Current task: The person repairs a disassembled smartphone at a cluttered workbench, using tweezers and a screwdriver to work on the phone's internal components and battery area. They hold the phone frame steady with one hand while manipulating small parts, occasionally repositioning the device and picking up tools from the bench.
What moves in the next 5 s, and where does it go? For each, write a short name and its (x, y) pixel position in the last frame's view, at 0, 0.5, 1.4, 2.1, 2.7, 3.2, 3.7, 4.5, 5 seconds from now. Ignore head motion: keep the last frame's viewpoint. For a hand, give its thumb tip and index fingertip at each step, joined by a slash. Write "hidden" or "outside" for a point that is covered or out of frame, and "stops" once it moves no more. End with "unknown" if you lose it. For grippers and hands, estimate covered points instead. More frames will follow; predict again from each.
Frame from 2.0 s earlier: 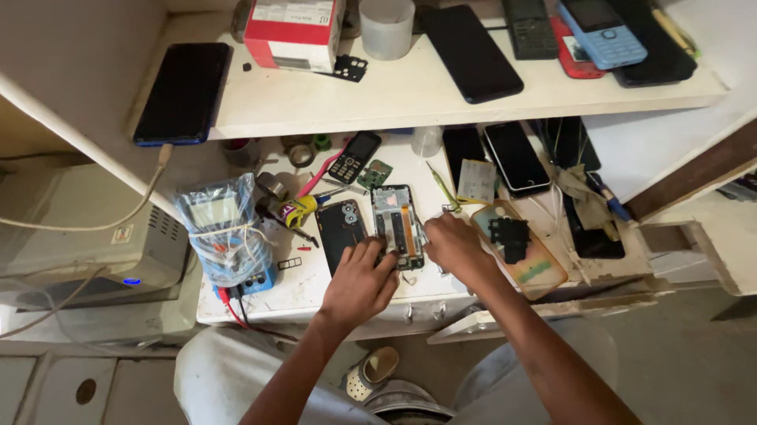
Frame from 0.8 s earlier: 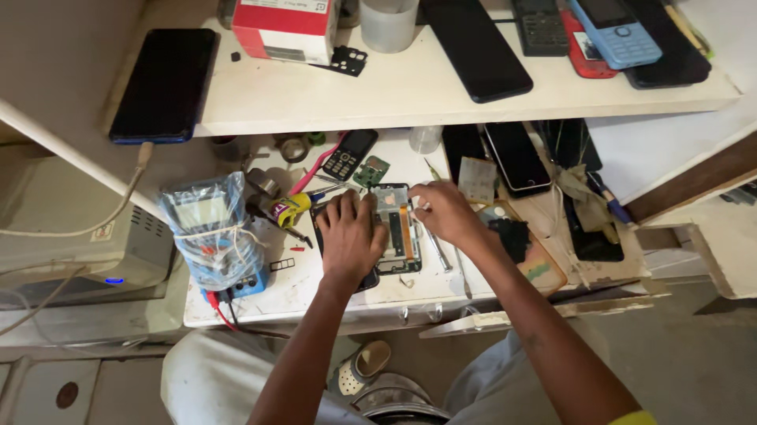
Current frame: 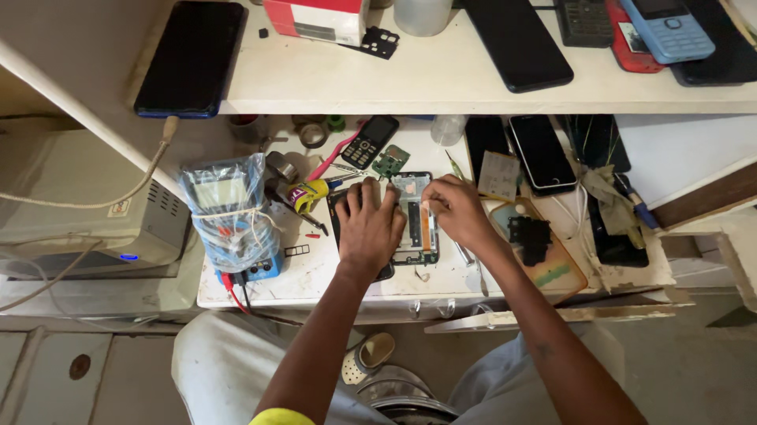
small silver screwdriver: (461, 250) (461, 250) (461, 250) (461, 250) (442, 232) (469, 246) stops
left hand: (398, 212)/(389, 188) (401, 212)/(391, 185) (397, 215)/(388, 186) (398, 212)/(387, 183) (397, 212)/(387, 185) (397, 211)/(386, 183) (398, 211)/(388, 183) (395, 212)/(385, 184) (400, 240)/(381, 189)
right hand: (426, 203)/(425, 199) (431, 195)/(431, 185) (423, 199)/(430, 185) (423, 208)/(429, 191) (433, 257)/(431, 235) (415, 268)/(410, 255) (422, 292)/(408, 258) (416, 284)/(400, 254) (415, 280)/(401, 246)

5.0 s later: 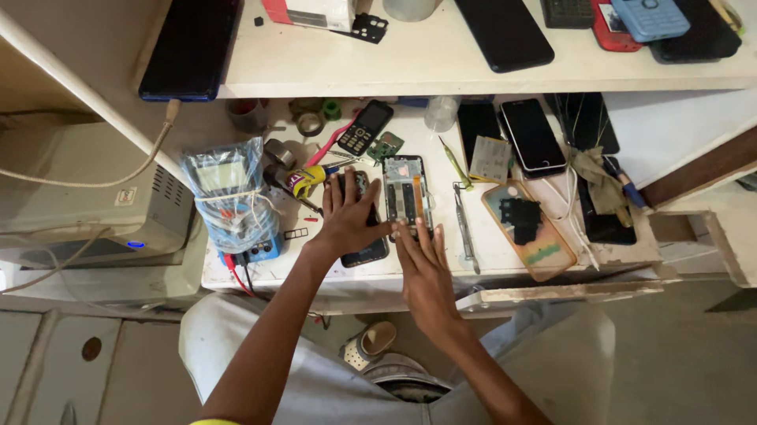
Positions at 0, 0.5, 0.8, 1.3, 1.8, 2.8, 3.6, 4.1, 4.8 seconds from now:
right hand: (411, 264)/(398, 231) (420, 266)/(413, 239) (420, 267)/(412, 240) (416, 269)/(411, 238) (414, 272)/(409, 250) (468, 259)/(475, 241) (545, 256)/(552, 248) (541, 255)/(543, 249) (493, 245)/(499, 238)

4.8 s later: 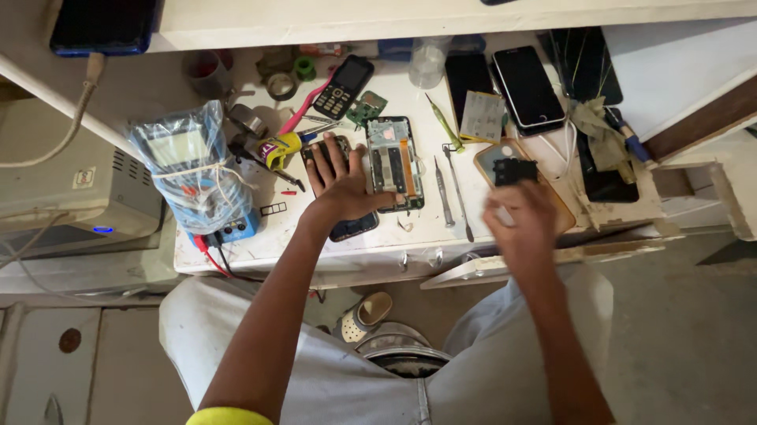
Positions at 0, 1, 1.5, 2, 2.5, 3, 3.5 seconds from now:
right hand: (487, 211)/(494, 202) (417, 201)/(420, 195) (415, 200)/(415, 195) (418, 199)/(415, 195) (418, 197)/(415, 195) (417, 205)/(415, 197) (416, 203)/(419, 195)

